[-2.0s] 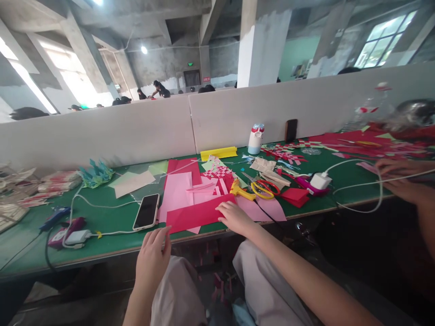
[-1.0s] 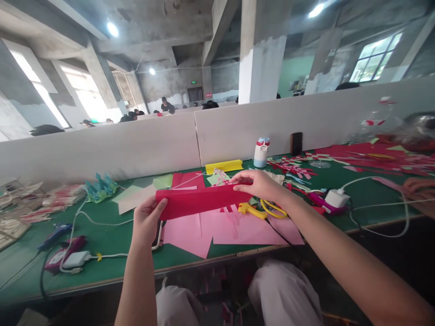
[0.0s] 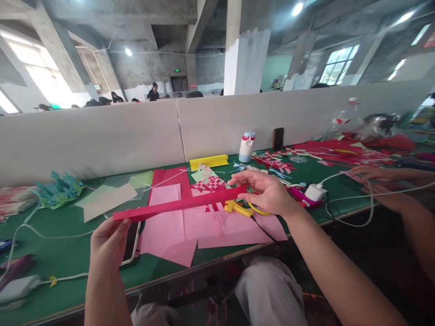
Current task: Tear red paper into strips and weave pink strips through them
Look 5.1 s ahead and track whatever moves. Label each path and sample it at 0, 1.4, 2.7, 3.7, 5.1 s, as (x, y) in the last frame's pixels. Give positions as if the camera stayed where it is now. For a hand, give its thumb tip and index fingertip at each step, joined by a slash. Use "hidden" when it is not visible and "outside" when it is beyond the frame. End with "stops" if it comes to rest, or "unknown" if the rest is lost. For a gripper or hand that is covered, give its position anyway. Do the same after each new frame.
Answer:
long folded red paper strip: (184, 204) (201, 210) (188, 218) (191, 240) (187, 247)
left hand: (129, 218)/(124, 214) (149, 230)/(150, 226) (131, 230)/(129, 230) (140, 257)/(137, 251) (128, 263)/(123, 258)
right hand: (238, 196)/(232, 177) (248, 195)/(248, 186) (242, 204)/(244, 188) (237, 220)/(238, 210) (242, 232)/(240, 219)

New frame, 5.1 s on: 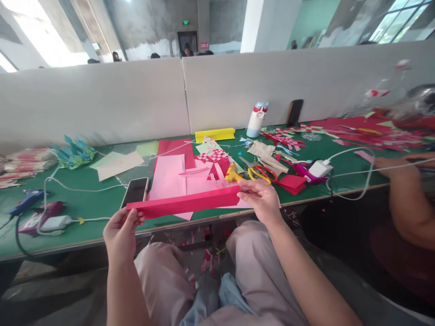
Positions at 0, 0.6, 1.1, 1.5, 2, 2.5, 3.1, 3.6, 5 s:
left hand: (137, 210)/(134, 206) (149, 213)/(147, 213) (156, 221)/(152, 220) (186, 231)/(180, 215) (183, 232)/(178, 216) (182, 233)/(178, 216) (186, 228)/(179, 213) (191, 228)/(187, 210) (208, 225)/(204, 210)
right hand: (237, 193)/(238, 183) (234, 195)/(233, 188) (226, 207)/(228, 206) (224, 204)/(229, 207) (223, 204)/(230, 207) (223, 204)/(230, 206) (225, 205)/(233, 206) (230, 202)/(239, 205) (228, 204)/(237, 207)

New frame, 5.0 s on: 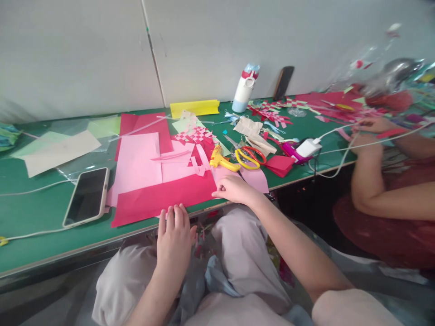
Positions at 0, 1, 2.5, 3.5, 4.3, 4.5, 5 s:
long folded red paper strip: (167, 198) (167, 198) (167, 198) (167, 198) (171, 204) (168, 203) (208, 272)
left hand: (191, 223)/(184, 205) (201, 220)/(197, 202) (200, 221)/(196, 202) (172, 234)/(165, 211) (125, 244)/(126, 229) (111, 241)/(112, 228) outside/(129, 279)
right hand: (213, 195)/(223, 197) (216, 194)/(227, 198) (229, 218)/(219, 196) (205, 223)/(197, 214) (180, 212)/(180, 213) (180, 196)/(178, 198) (211, 274)/(203, 262)

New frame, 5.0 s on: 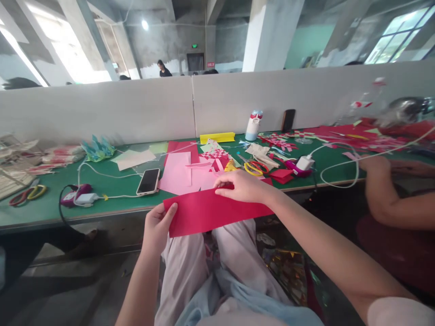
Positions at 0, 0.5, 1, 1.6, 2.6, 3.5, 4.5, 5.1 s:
long folded red paper strip: (217, 208) (241, 254) (247, 279) (237, 280) (233, 290) (233, 293) (237, 294) (240, 297)
left hand: (176, 205)/(179, 202) (204, 251)/(208, 249) (197, 267)/(201, 276) (201, 276)/(202, 270) (208, 278)/(206, 272) (207, 272)/(202, 273) (203, 274)/(197, 274) (204, 271)/(203, 281)
right hand: (218, 191)/(215, 191) (224, 242)/(221, 243) (227, 265)/(213, 262) (220, 280)/(213, 254) (217, 279)/(217, 277) (215, 270)/(216, 273) (219, 273)/(218, 279) (218, 275)/(217, 281)

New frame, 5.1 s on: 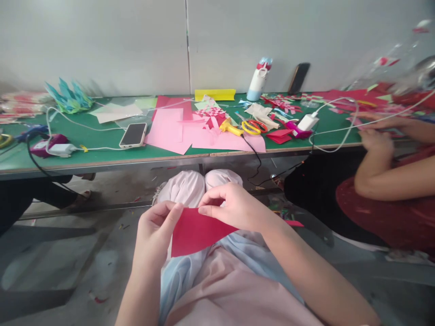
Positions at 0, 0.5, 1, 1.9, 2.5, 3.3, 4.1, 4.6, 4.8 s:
long folded red paper strip: (222, 225) (222, 213) (224, 220) (230, 227) (233, 223) (220, 231) (220, 231) (223, 235) (225, 234)
left hand: (186, 203)/(185, 214) (182, 210)/(179, 209) (179, 211)/(173, 210) (189, 206)/(185, 208) (183, 205)/(183, 206) (191, 225)/(191, 237) (187, 230)/(185, 236) (189, 230)/(185, 241) (197, 232)/(197, 240)
right hand: (201, 209)/(200, 215) (212, 212)/(210, 208) (212, 210)/(214, 211) (214, 202)/(214, 211) (217, 200)/(218, 208) (212, 223)/(209, 220) (221, 217)/(219, 220) (224, 214)/(220, 222) (218, 217)/(217, 225)

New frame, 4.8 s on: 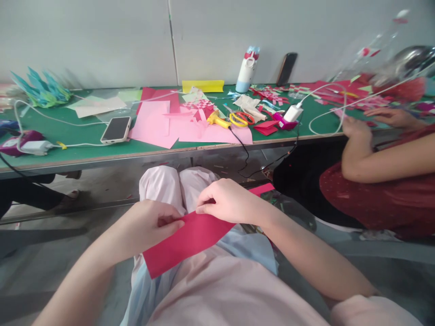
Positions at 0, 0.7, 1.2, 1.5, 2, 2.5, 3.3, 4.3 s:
long folded red paper strip: (207, 225) (200, 228) (199, 232) (200, 231) (193, 233) (192, 233) (189, 236) (188, 235)
right hand: (199, 209)/(199, 217) (205, 211)/(203, 214) (207, 210)/(207, 216) (201, 212)/(202, 219) (206, 211)/(205, 211) (205, 211)/(205, 213) (208, 210)/(205, 211) (204, 210)/(203, 215)

